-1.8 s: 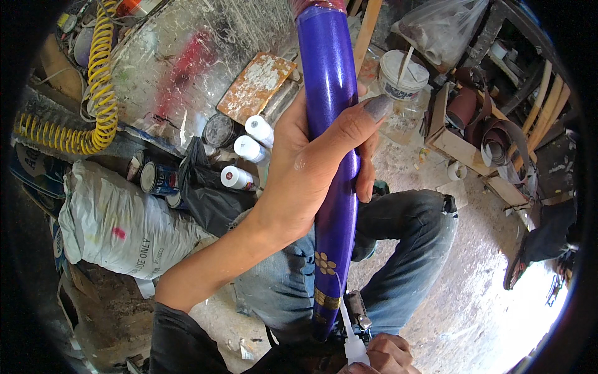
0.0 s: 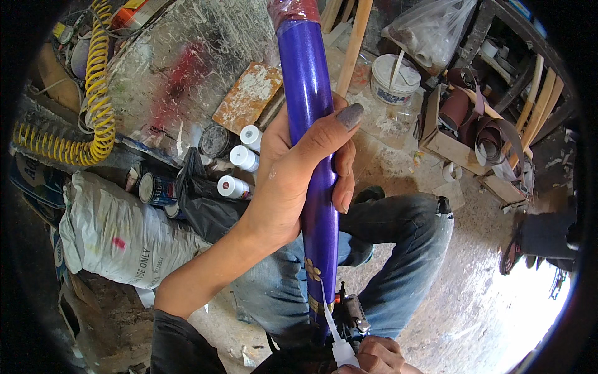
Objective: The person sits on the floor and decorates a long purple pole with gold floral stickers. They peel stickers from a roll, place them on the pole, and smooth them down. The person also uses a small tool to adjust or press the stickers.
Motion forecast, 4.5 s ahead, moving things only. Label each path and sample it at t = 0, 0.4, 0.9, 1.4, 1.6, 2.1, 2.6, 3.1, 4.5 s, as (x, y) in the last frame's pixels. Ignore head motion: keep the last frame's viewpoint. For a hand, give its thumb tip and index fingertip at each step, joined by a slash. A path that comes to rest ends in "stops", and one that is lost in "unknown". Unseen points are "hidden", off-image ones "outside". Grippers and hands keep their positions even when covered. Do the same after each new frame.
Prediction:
long purple pole with gold flowers: (316, 164) (317, 162) (318, 160) (319, 147) (319, 143) (339, 140) (344, 124) (259, 152) (271, 177)
small white glue bottle with nozzle: (344, 352) (345, 350) (359, 357) (490, 233) (448, 209) (430, 206) (430, 206) hidden hidden
small knife with dark wrapped handle: hidden hidden hidden (443, 241) (443, 241) (435, 267) (462, 237) (506, 249) (363, 334)
left hand: (343, 106)/(348, 105) (351, 109)/(343, 115) (350, 105)/(342, 112) (314, 122)/(331, 118) (309, 130)/(334, 111) (325, 121)/(351, 106) (332, 117)/(353, 101) (246, 116)/(274, 129) unknown
right hand: (332, 370)/(345, 367) (335, 365)/(349, 364) outside (477, 236)/(484, 230) (445, 210)/(448, 207) (439, 236)/(446, 235) (455, 240)/(456, 234) (504, 242)/(498, 230) (386, 307)/(393, 284)

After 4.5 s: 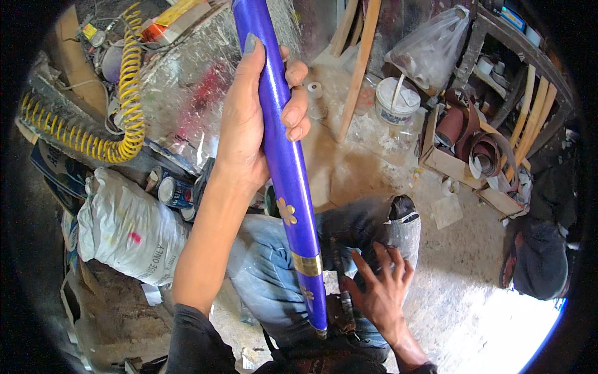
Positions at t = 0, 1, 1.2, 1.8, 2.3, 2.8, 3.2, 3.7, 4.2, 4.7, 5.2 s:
long purple pole with gold flowers: (278, 140) (241, 179) (311, 209) (353, 221) (344, 241) (329, 236) stops
small knife with dark wrapped handle: (347, 301) (407, 259) (398, 231) (410, 222) (379, 281) (359, 260) (351, 256) (345, 252) (346, 257) (345, 252) (346, 252)
left hand: (247, 41)/(285, 54) (172, 181)/(209, 149) (243, 225)/(265, 205) (328, 253)/(335, 235) (344, 256)/(338, 243) (336, 247)/(323, 234) (345, 246)/(326, 227) (340, 246)/(326, 228) (337, 244)/(327, 226) (337, 242)/(332, 227) (338, 241)/(332, 228)
right hand: (367, 279)/(370, 256) (394, 244)/(387, 242) (394, 206)/(387, 203) (371, 216)/(383, 204) (378, 290)/(378, 281) (357, 260)/(351, 262) (350, 253)/(348, 264) (345, 250)/(341, 261) (343, 257)/(343, 261) (343, 255)/(344, 255) (344, 254)/(345, 254)

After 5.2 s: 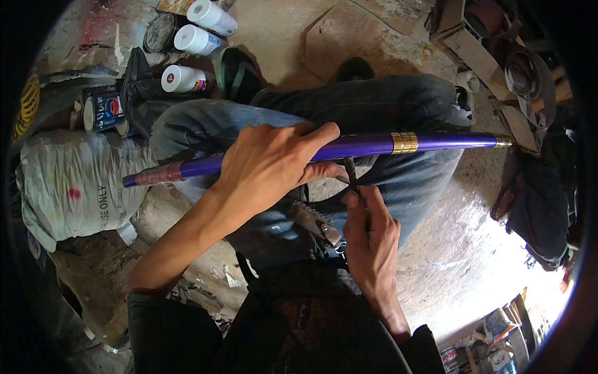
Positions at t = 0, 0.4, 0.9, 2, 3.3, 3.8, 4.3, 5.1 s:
long purple pole with gold flowers: (320, 150) (324, 148) (327, 147) (314, 146) (315, 145) (317, 138) (312, 137) (306, 149)
left hand: (341, 171)/(324, 134) (336, 173)/(324, 135) (337, 171)/(325, 134) (333, 162)/(315, 132) (333, 160)/(317, 130) (312, 146)/(318, 123) (313, 142)/(312, 122) (330, 164)/(311, 136)

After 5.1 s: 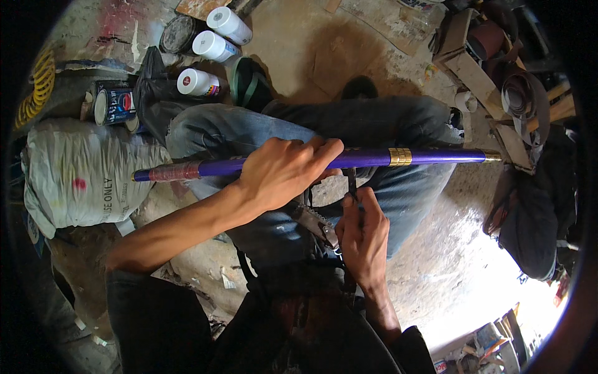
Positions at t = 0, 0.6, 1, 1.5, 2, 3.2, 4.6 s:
small knife with dark wrapped handle: (354, 193) (353, 195) (353, 195) (352, 195) (354, 193) (357, 184) (397, 256)
left hand: (336, 172)/(323, 149) (334, 175)/(322, 150) (335, 173)/(323, 150) (334, 174)/(323, 151) (332, 171)/(324, 150) (317, 155)/(325, 139) (342, 177)/(324, 147)
right hand: (349, 203)/(347, 197) (348, 205)/(346, 195) (348, 204)/(347, 198) (347, 205)/(345, 198) (350, 199)/(349, 207) (352, 195)/(352, 193) (421, 214)/(415, 220)

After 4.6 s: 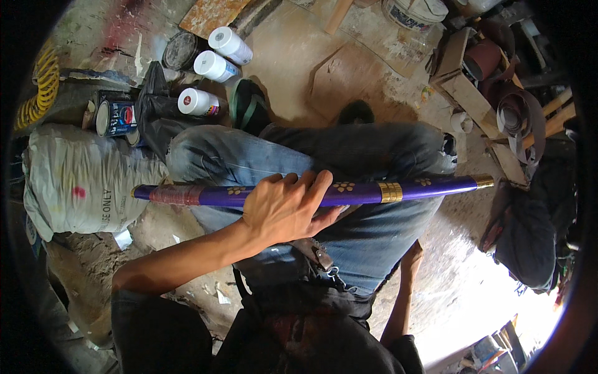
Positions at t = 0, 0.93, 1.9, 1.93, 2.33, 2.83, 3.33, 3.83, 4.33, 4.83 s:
left hand: (334, 208)/(316, 180) (306, 216)/(312, 189) unknown
right hand: (413, 236)/(407, 242) (444, 237)/(459, 236) unknown

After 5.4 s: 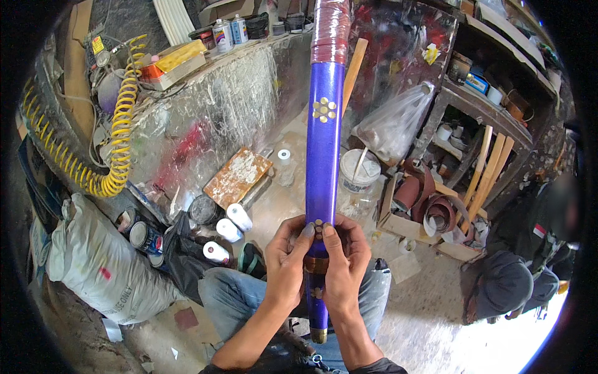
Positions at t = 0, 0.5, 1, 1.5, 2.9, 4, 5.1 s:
long purple pole with gold flowers: (322, 150) (338, 127) (310, 109) (375, 50) (204, 102) hidden outside
left hand: (310, 229)/(311, 219) (322, 213)/(322, 208) (292, 144)/(298, 147) (333, 236)/(336, 214) (306, 254)/(321, 242) unknown
right hand: (329, 228)/(328, 222) (338, 215)/(332, 207) (322, 207)/(333, 182) (327, 254)/(371, 222) (313, 274)/(342, 256) (497, 235)/(435, 252) outside

